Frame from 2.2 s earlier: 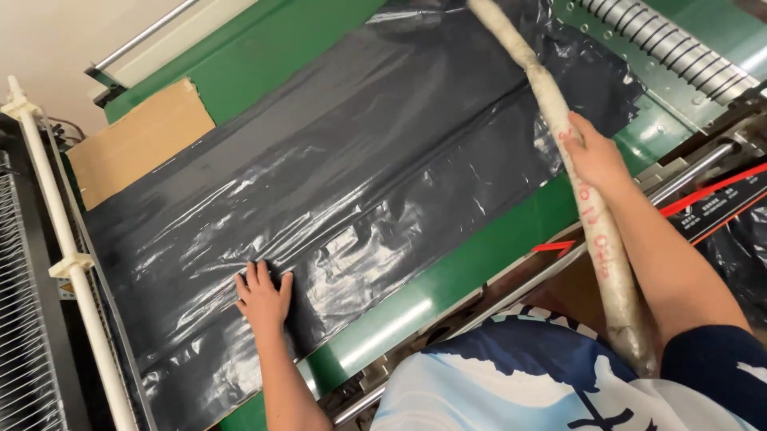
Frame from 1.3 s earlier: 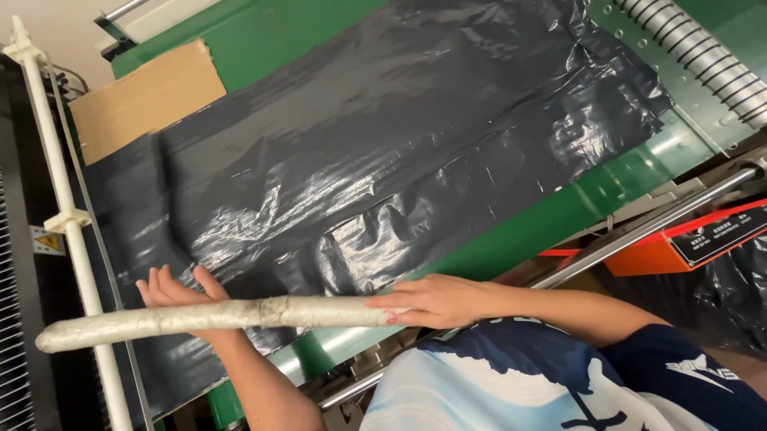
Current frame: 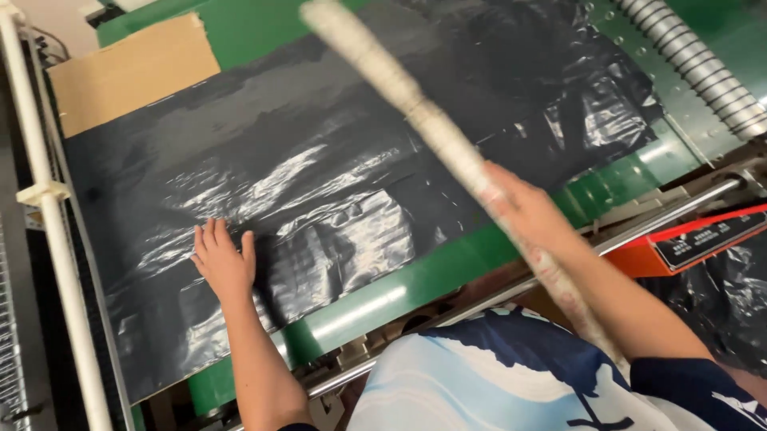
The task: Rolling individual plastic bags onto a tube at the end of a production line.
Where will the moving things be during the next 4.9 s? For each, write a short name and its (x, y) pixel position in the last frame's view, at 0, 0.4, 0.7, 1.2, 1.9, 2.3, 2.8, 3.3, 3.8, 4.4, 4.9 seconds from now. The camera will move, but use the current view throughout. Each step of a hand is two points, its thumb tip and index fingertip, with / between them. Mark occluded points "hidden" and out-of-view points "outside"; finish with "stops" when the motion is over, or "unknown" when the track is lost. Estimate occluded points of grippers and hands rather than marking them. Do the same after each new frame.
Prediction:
long white wrapped tube: (473, 174) (300, 291) (386, 219) (590, 176) (394, 172) (267, 245) (557, 145) (578, 164) (289, 215) (575, 150) (583, 138)
black plastic bag: hidden (117, 222) (245, 194) (351, 175) (350, 188) (350, 188) hidden hidden hidden hidden hidden
black plastic bag: hidden hidden hidden hidden hidden (227, 208) (335, 189) (334, 184) (378, 171) hidden hidden
left hand: (248, 234)/(222, 222) (173, 254)/(148, 251) (238, 231)/(211, 224) (339, 246)/(311, 211) (393, 247)/(394, 242) (426, 265)/(429, 259) (324, 193)/(294, 170) (330, 196)/(302, 178) (127, 210)/(123, 196) (326, 192)/(301, 172) (340, 190)/(315, 171)
right hand: (496, 198)/(489, 167) (405, 300)/(375, 281) (439, 253)/(421, 228) (592, 194)/(597, 161) (425, 205)/(417, 163) (374, 286)/(349, 256) (548, 124)/(561, 102) (576, 164)/(583, 142) (374, 256)/(362, 217) (567, 135)/(575, 114) (585, 122)/(597, 105)

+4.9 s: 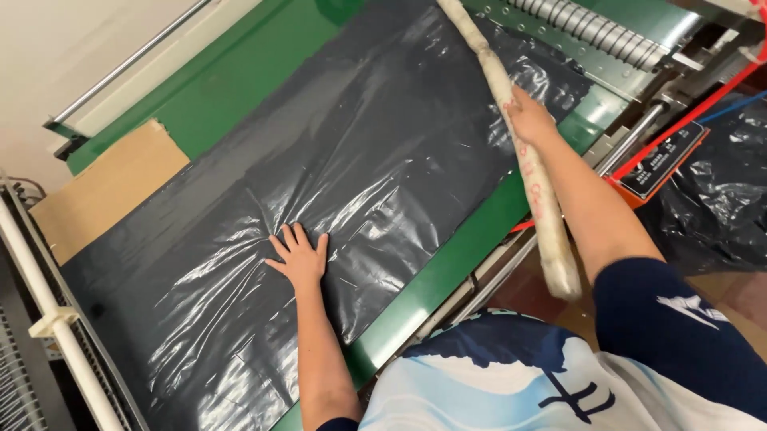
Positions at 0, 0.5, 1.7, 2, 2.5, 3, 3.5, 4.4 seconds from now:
long white wrapped tube: (515, 120) (278, 299) (292, 280) (281, 296) (247, 344) (272, 302) (524, 138) (427, 174)
black plastic bag: hidden hidden hidden hidden hidden (205, 286) (318, 229) (310, 252)
left hand: (323, 234)/(295, 226) (233, 296)/(199, 287) (284, 291)/(263, 282) (263, 305)/(256, 304) (181, 351)/(190, 353) (180, 324)/(187, 327) (330, 239)/(303, 226) (399, 279)/(386, 253)
right hand: (511, 106)/(516, 89) (387, 299)/(356, 280) (385, 305)/(354, 273) (380, 306)/(350, 286) (364, 330)/(329, 319) (351, 307)/(324, 291) (517, 136)/(521, 109) (430, 181)/(424, 153)

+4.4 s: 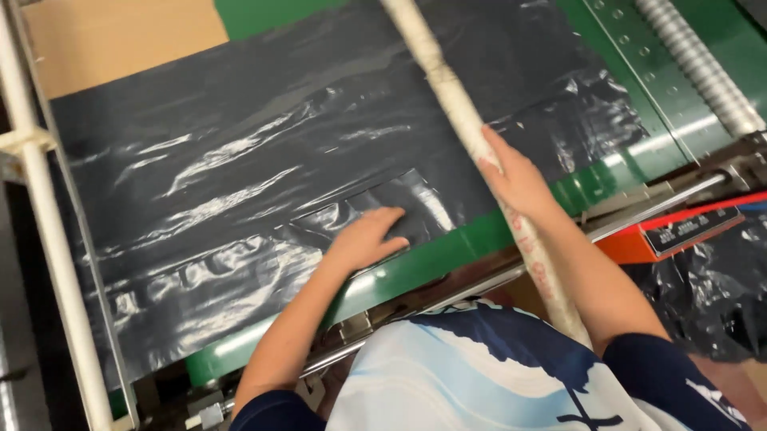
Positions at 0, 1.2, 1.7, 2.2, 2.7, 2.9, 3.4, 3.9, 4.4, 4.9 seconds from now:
long white wrapped tube: (482, 150) (363, 205) (563, 126) (582, 136) (296, 243) (407, 190) (538, 167) (599, 130) (291, 241) (616, 148)
black plastic bag: (330, 180) (508, 125) hidden hidden hidden hidden hidden hidden hidden hidden
black plastic bag: hidden (244, 190) (350, 164) (343, 169) (457, 134) hidden hidden hidden hidden hidden
black plastic bag: hidden hidden hidden hidden (210, 158) (324, 170) (373, 129) (361, 139) (483, 122) hidden
black plastic bag: hidden hidden hidden hidden hidden hidden hidden hidden (214, 161) (361, 153)
left hand: (405, 241)/(400, 212) (207, 223)/(181, 214) (295, 220)/(268, 199) (300, 222)/(271, 200) (120, 245)/(91, 235) (197, 177)/(180, 168) (364, 176)/(340, 150) (360, 171)/(334, 146) (122, 217)/(121, 224) (314, 187)/(289, 165)
right hand: (484, 158)/(487, 126) (380, 216)/(366, 189) (566, 112)/(573, 88) (580, 111)/(590, 84) (390, 268)/(361, 241) (432, 219)/(414, 191) (553, 167)/(548, 147) (598, 125)/(610, 100) (382, 263)/(349, 240) (604, 132)/(616, 109)

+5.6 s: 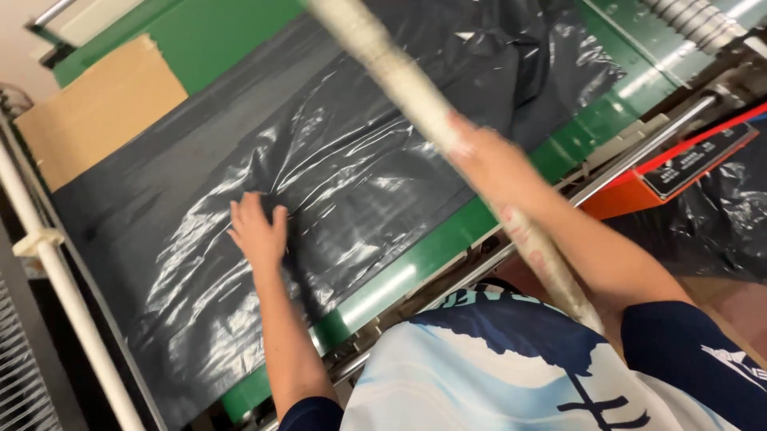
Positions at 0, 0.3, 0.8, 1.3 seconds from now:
long white wrapped tube: (449, 132) (258, 307) (527, 138) (562, 121)
black plastic bag: hidden (108, 243) (283, 192) (313, 173)
left hand: (282, 209)/(254, 193) (142, 281)/(116, 272) (265, 213)/(237, 206) (332, 187)/(301, 171)
right hand: (457, 157)/(452, 124) (357, 296)/(322, 283) (516, 142)/(507, 124) (551, 121)/(553, 86)

